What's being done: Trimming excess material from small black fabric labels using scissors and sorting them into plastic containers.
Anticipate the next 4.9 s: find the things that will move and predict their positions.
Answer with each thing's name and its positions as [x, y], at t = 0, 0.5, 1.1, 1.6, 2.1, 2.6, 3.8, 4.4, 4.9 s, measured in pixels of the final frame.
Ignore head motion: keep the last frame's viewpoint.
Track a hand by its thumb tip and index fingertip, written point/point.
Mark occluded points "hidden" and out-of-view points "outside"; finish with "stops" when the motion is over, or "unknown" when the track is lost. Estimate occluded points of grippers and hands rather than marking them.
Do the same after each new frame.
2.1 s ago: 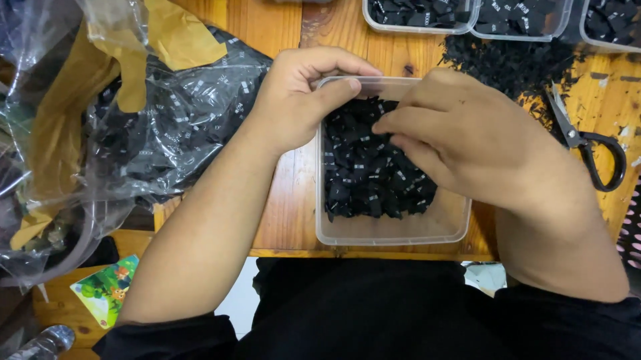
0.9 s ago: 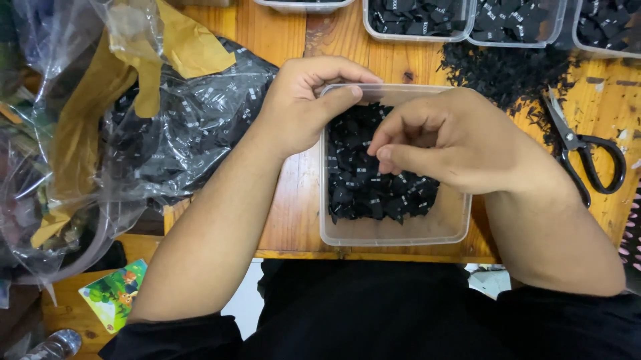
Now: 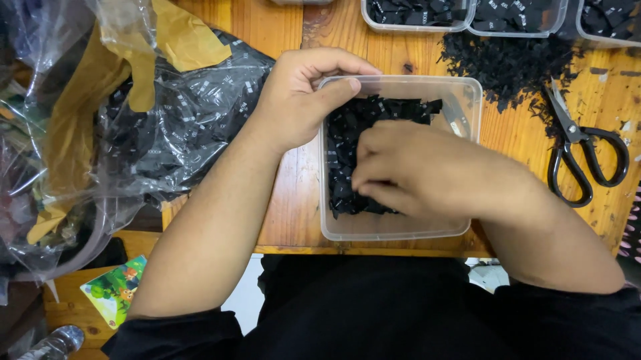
right hand: [363, 188]/[365, 193] [376, 148]/[357, 155] [384, 174]/[389, 174] [381, 194]/[340, 184] [398, 162]/[392, 148] [411, 184]/[381, 167] [424, 188]/[404, 191] [404, 145]/[371, 129] [405, 132]/[369, 120]

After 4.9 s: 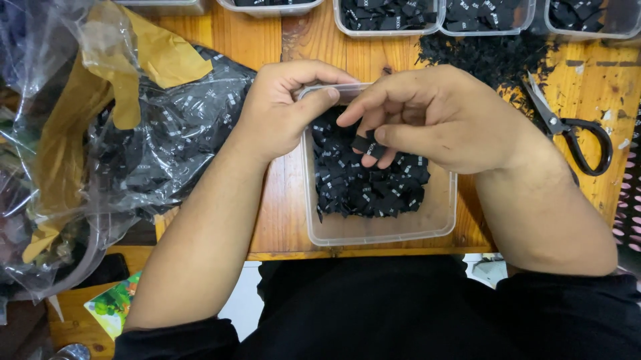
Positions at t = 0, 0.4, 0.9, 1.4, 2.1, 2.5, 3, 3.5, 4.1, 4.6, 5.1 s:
small black fabric label: [376, 149] [376, 138] [377, 138] [383, 126] outside hidden hidden hidden hidden hidden hidden
small black fabric label: [362, 143] [363, 129] [365, 127] [361, 136] [344, 110] [340, 107] [351, 118] [343, 125] [349, 128] [353, 119] [343, 131]
left hand: [338, 90]/[353, 82] [319, 112]/[346, 110] [364, 132]/[365, 130] [351, 119]/[353, 119] [337, 107]/[348, 103] [333, 103]/[345, 102] [341, 118]/[350, 112] [341, 133]/[318, 122] [352, 145]/[334, 120] [345, 132]/[345, 125] [339, 136]/[334, 144]
right hand: [378, 134]/[342, 125] [382, 135]/[348, 114] [374, 132]/[381, 127] [368, 147]/[356, 123] outside outside [394, 85]/[375, 38] [361, 113]/[349, 76] [357, 126]/[351, 91] [364, 115]/[365, 86] [419, 66]/[412, 44]

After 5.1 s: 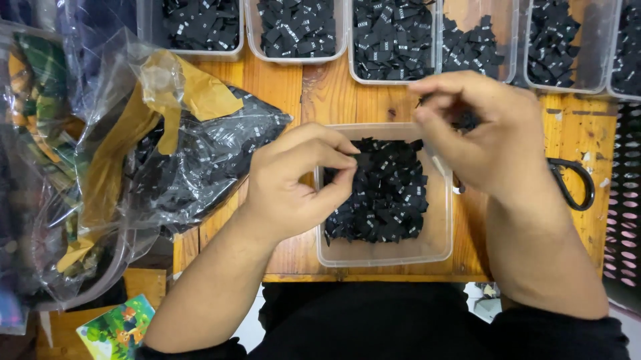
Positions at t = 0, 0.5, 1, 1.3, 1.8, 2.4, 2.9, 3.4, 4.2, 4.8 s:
small black thread snips: [450, 174] [446, 166] [461, 158] [483, 134] [431, 165] [395, 170] [394, 170] [394, 170] [398, 182] [458, 134]
small black fabric label: [357, 160] [360, 134] [344, 132] [348, 134] [355, 140] [364, 150] [365, 152] [367, 155] [374, 173] [327, 121]
left hand: [353, 164]/[349, 170] [337, 147]/[352, 141] [342, 142]/[337, 129] [347, 145]/[341, 128] [350, 148]/[354, 131] [356, 154]/[358, 146] [358, 154]/[360, 149] [365, 161]/[363, 149] [367, 172]/[375, 166] [336, 125]/[320, 102]
right hand: [420, 109]/[414, 93] [466, 174]/[468, 161] [460, 175]/[462, 144] [492, 151]/[485, 121] [412, 174]/[410, 148] [388, 182]/[388, 162] [386, 180]/[385, 162] [385, 180]/[385, 161] [383, 191]/[379, 169] [430, 133]/[439, 108]

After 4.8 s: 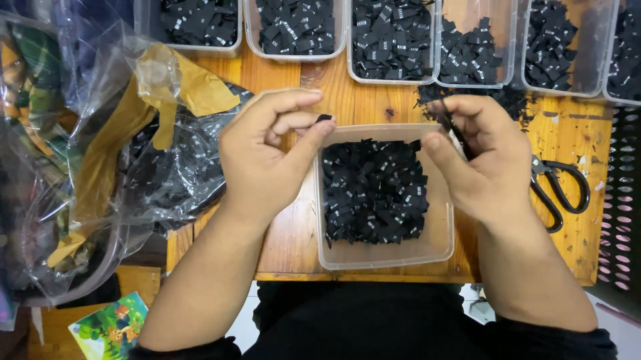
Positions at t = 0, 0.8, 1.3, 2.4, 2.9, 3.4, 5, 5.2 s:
small black thread snips: [455, 134] [463, 172] [536, 106] [479, 97] [497, 113] [485, 108] hidden [477, 111]
small black fabric label: [324, 119] [423, 162] hidden hidden hidden hidden hidden hidden
left hand: [333, 123]/[318, 99] [334, 146]/[325, 136] [334, 120]/[341, 106] [340, 130]/[346, 120] [342, 136]/[354, 131] [394, 208]/[403, 213] [393, 189]/[387, 199] [378, 193]/[390, 202]
right hand: [427, 134]/[436, 108] [418, 178]/[428, 187] [495, 84]/[500, 93] [467, 97]/[466, 108] [459, 105]/[467, 104] [460, 102]/[453, 103] unknown

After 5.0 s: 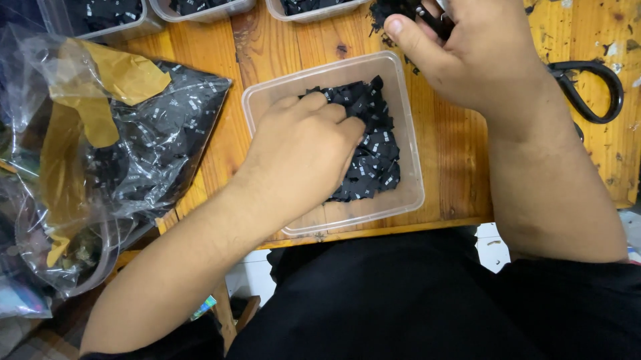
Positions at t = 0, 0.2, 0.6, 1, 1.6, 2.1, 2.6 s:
small black thread snips: hidden [429, 17] [424, 21] [419, 27] [416, 39] [414, 37] [413, 33]
left hand: [344, 137]/[340, 150] [338, 144]/[350, 152] [348, 146]/[356, 150] [353, 146]/[352, 150] [341, 176]/[375, 135] [343, 191]/[356, 178] [350, 179]/[348, 158]

